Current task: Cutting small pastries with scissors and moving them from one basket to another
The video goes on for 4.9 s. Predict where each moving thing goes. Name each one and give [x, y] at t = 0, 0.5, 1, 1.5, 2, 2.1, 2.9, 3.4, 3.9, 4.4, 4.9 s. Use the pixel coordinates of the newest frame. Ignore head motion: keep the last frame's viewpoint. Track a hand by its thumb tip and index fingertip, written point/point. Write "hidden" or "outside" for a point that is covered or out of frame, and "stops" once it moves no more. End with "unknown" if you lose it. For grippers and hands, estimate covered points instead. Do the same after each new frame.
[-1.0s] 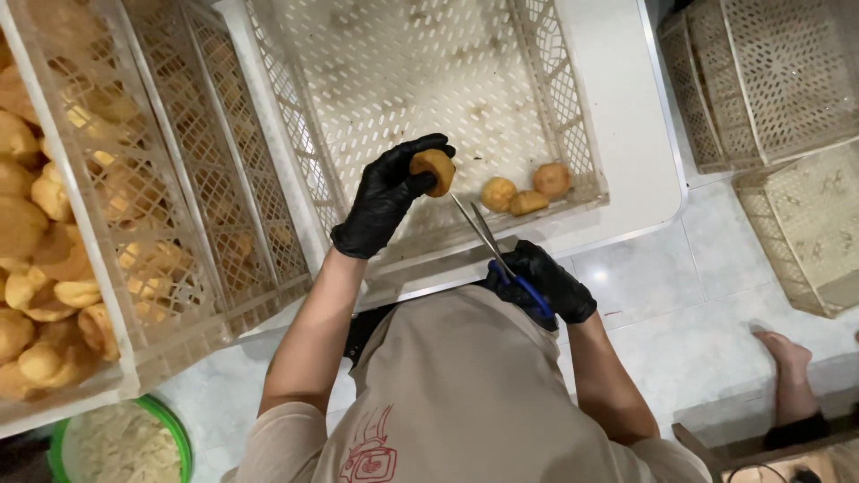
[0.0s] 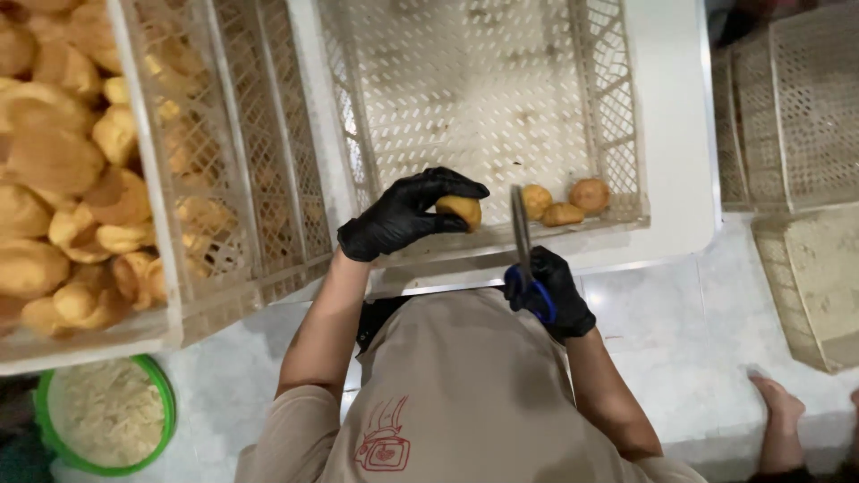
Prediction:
blue-handled scissors: [525, 263] [578, 240] [560, 252] [510, 270] [500, 272] [529, 262] [583, 251] [537, 268] [513, 254] [568, 238] [618, 248]
small golden pastry: [534, 201] [530, 196] [534, 174] [470, 177] [472, 227] [435, 208] hidden hidden hidden hidden hidden
small pastry with dark base: [562, 213] [562, 213] [562, 213] [562, 213] [562, 213] [562, 213] [563, 165] [513, 153] [511, 203] hidden hidden
round golden-brown pastry: [589, 196] [589, 196] [589, 196] [589, 196] [589, 196] [589, 196] [589, 196] [589, 196] [589, 196] [589, 196] [573, 183]
left hand: [468, 227]/[475, 191] [524, 207]/[548, 171] [534, 185]/[544, 151] [473, 185]/[484, 143] [481, 242]/[494, 214] [438, 237]/[442, 190] [564, 189]/[576, 140] [522, 186]/[510, 122] [527, 239]/[520, 177] [475, 200]/[423, 48] [580, 200]/[602, 169]
right hand: [521, 261]/[526, 265] [542, 257]/[550, 264] [541, 270]/[556, 271] [531, 281]/[549, 275] [507, 278]/[528, 273] [517, 284]/[538, 278] [553, 267]/[571, 273] [535, 272]/[547, 272] [498, 279]/[516, 271] [554, 265]/[559, 262] [569, 257]/[580, 267]

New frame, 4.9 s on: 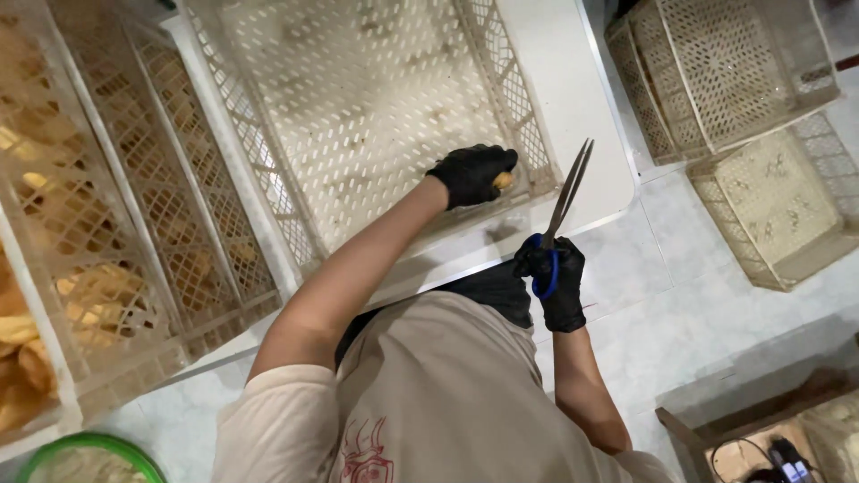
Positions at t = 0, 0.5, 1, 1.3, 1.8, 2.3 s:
blue-handled scissors: [553, 231] [502, 250] [507, 243] [495, 229] [604, 165] [590, 148]
round golden-brown pastry: [502, 177] [453, 142] [421, 178] [425, 216] [279, 257] outside
left hand: [511, 193]/[524, 159] [465, 159]/[444, 108] [452, 204]/[423, 141] [455, 243]/[430, 160] [360, 277]/[280, 192] [9, 301]/outside
right hand: [512, 249]/[523, 256] [496, 263]/[500, 254] [506, 266]/[503, 249] [493, 267]/[500, 261] [575, 194]/[581, 187] [597, 170]/[600, 187]

